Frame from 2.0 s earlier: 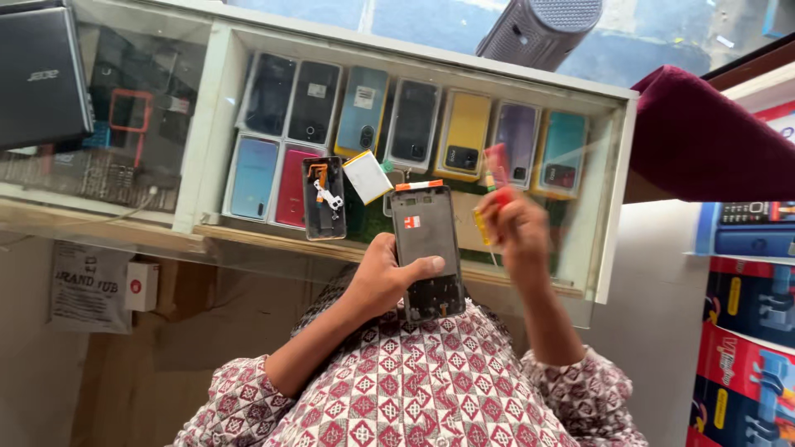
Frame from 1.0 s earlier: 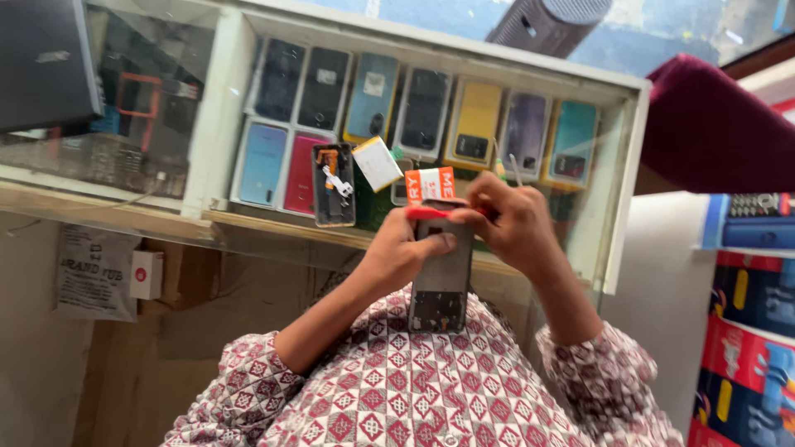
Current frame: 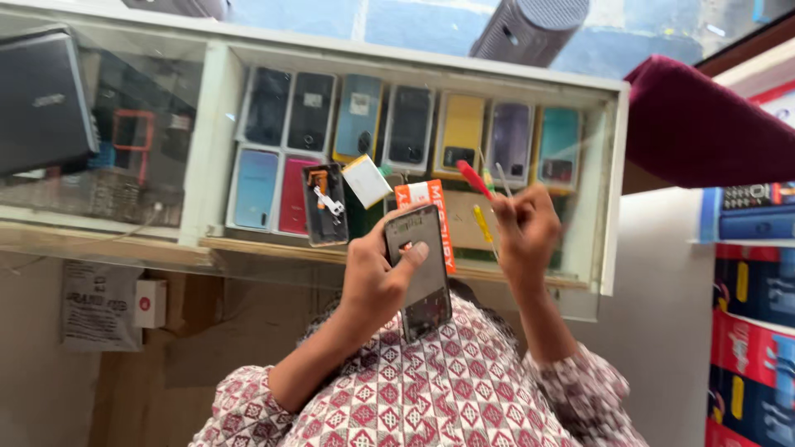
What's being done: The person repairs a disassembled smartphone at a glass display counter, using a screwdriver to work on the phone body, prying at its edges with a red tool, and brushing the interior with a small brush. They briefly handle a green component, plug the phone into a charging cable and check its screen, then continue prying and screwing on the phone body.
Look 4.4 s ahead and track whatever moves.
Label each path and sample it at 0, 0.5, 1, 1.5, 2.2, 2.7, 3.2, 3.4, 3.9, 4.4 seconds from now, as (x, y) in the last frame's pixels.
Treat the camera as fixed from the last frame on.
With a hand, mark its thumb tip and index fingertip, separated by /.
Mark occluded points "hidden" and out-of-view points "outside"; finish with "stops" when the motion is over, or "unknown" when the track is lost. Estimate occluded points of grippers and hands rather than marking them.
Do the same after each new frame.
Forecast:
disassembled grey phone body: (420, 272) (414, 269) (410, 270) (398, 255) (403, 252) (409, 256) (409, 255) (408, 255) (413, 260) (387, 256)
red toothbrush: (482, 189) (450, 265) (459, 283) (519, 280) (494, 232) (441, 251) (451, 238) (494, 229) (443, 243) (491, 244)
left hand: (421, 248)/(422, 212) (411, 241)/(410, 205) (408, 242)/(407, 209) (390, 227)/(387, 198) (392, 229)/(392, 201) (401, 229)/(397, 196) (402, 230)/(395, 195) (399, 228)/(393, 195) (404, 233)/(397, 202) (375, 234)/(362, 201)
right hand: (494, 205)/(509, 221) (462, 257)/(480, 271) (471, 275)/(493, 291) (530, 284)/(543, 300) (501, 251)/(488, 254) (439, 259)/(446, 259) (448, 242)/(449, 242) (465, 249)/(469, 246) (454, 248)/(466, 260) (486, 267)/(486, 272)

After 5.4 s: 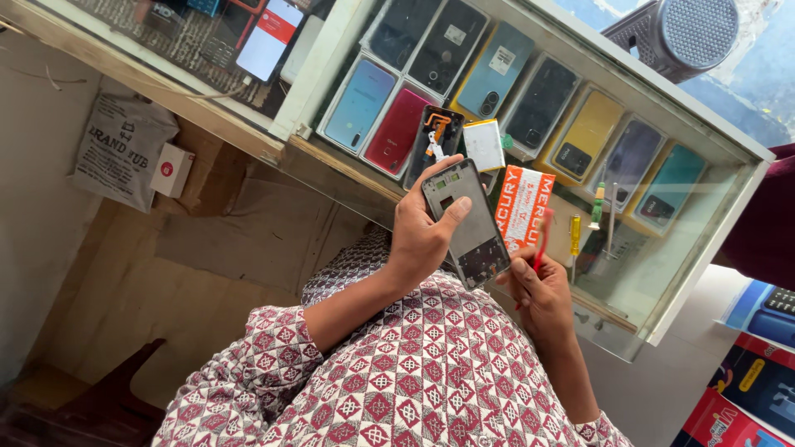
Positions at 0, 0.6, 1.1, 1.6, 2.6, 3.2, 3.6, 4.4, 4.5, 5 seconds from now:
disassembled grey phone body: (466, 225) (483, 217) (469, 272) (469, 267) (490, 280) (480, 269) (480, 271) (446, 262) (440, 261) (468, 275)
red toothbrush: (539, 255) (572, 242) (564, 252) (559, 241) (584, 272) (572, 256) (573, 258) (535, 225) (529, 222) (580, 214)
left hand: (467, 200)/(462, 158) (414, 169)/(439, 159) (467, 223)/(478, 240) (363, 179)/(367, 179) (302, 75)/(268, 32) (283, 81)/(255, 36) (296, 79)/(265, 34) (288, 126)/(313, 125) (397, 168)/(428, 184) (490, 269)/(529, 258)
right hand: (521, 259)/(513, 260) (541, 247)/(536, 246) (534, 264)/(527, 263) (533, 253)/(525, 252) (556, 281)/(548, 281) (545, 267)/(538, 268) (547, 268)/(538, 270) (514, 241)/(509, 247) (507, 239)/(502, 245) (580, 230)/(558, 230)

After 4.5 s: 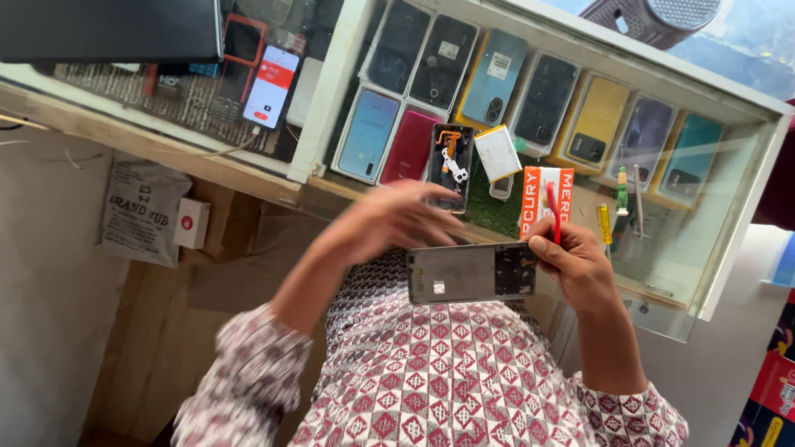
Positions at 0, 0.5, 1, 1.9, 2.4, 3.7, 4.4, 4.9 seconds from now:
disassembled grey phone body: (472, 272) (505, 283) (536, 277) (534, 244) (557, 270) (546, 276) (533, 282) (537, 287)
red toothbrush: (555, 219) (616, 204) (668, 229) (703, 180) (617, 241) (634, 220) (597, 246) (615, 231)
left hand: (418, 191)/(449, 199) (528, 274)/(564, 256) (556, 269)/(591, 249) (547, 229)/(569, 196) (572, 239)/(587, 211) (556, 243)/(568, 213) (545, 244)/(552, 221) (551, 252)/(564, 229)
right hand: (537, 239)/(532, 246) (611, 219)/(587, 221) (652, 217)/(656, 220) (689, 180)/(682, 187) (622, 231)/(632, 238) (616, 224)/(626, 237) (608, 238)/(613, 241) (616, 227)/(624, 235)

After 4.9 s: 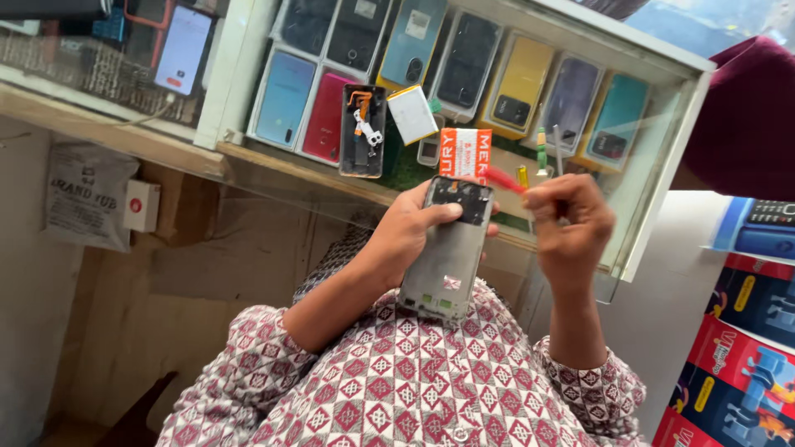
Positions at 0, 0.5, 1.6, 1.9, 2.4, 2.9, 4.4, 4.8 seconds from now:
disassembled grey phone body: (446, 248) (454, 255) (424, 230) (383, 219) (366, 222) (354, 218) (307, 225) (317, 220)
red toothbrush: (512, 186) (502, 194) (590, 165) (577, 188) (568, 207) stops
orange and white Mercury box: (465, 156) (465, 156) (465, 156) (465, 156) (465, 156) (457, 167) (475, 178) (515, 81)
yellow screwdriver: (523, 179) (523, 179) (523, 179) (523, 179) (527, 184) (479, 204) (489, 213) (523, 105)
left hand: (456, 212)/(473, 190) (469, 221)/(484, 196) (428, 195)/(428, 170) (382, 185)/(382, 162) (362, 187)/(362, 168) (350, 186)/(352, 168) (301, 192)/(306, 164) (316, 189)/(322, 163)
right hand: (525, 187)/(533, 194) (497, 189)/(516, 193) (585, 187)/(596, 184) (570, 206)/(581, 195) (519, 203)/(534, 180) (454, 218)/(492, 205) (497, 213)/(509, 219) (553, 117)/(561, 97)

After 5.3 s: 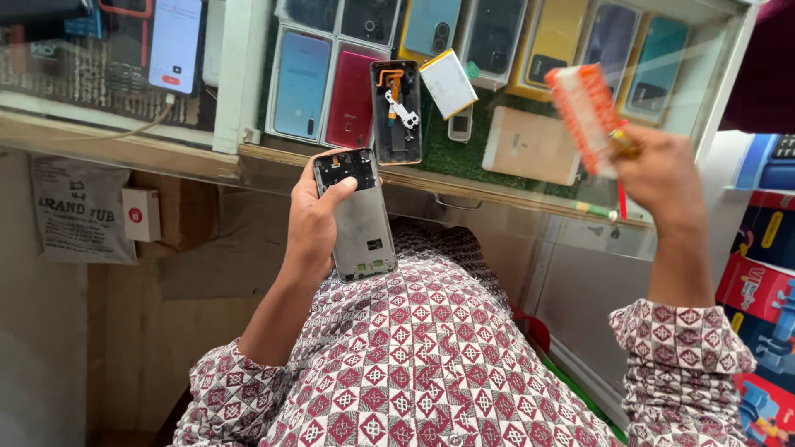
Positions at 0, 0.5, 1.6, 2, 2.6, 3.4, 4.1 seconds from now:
disassembled grey phone body: (355, 214) (369, 213) (446, 318) (420, 343) (394, 339) (395, 381) (375, 334)
orange and white Mercury box: (588, 118) (684, 184) (570, 305) (496, 182) stops
yellow screwdriver: (624, 144) (676, 234) (555, 335) (491, 278) (451, 413) (404, 403) (408, 336)
left hand: (353, 181)/(351, 157) (366, 176)/(366, 153) (457, 289)/(457, 272) (428, 314)/(431, 295) (410, 319)/(415, 307) (414, 373)/(417, 365) (391, 332)/(391, 327)
right hand: (607, 153)/(596, 129) (654, 221)/(657, 214) (540, 320)/(538, 310) (480, 267)/(476, 258) (458, 391)/(439, 393) (407, 389)/(404, 379) (410, 329)/(414, 328)

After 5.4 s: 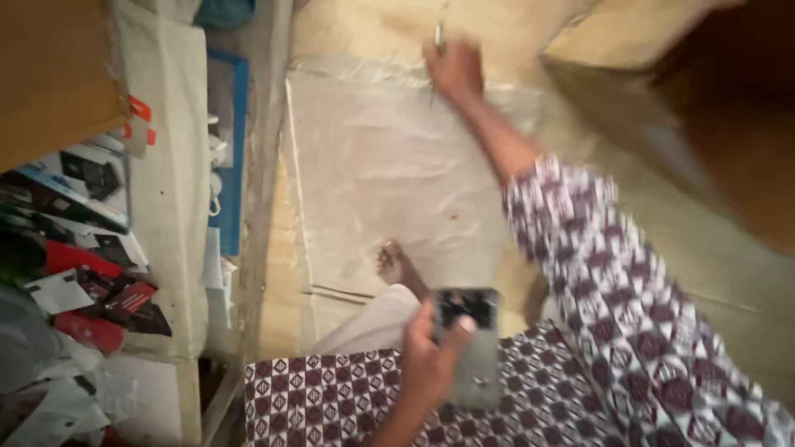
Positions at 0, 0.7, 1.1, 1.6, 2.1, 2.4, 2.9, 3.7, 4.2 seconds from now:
disassembled grey phone body: (468, 346) outside hidden hidden hidden hidden hidden hidden hidden
green screwdriver: (439, 40) outside hidden hidden hidden hidden hidden hidden hidden
left hand: (482, 302)/(475, 279) outside unknown
right hand: outside/(411, 13) outside unknown

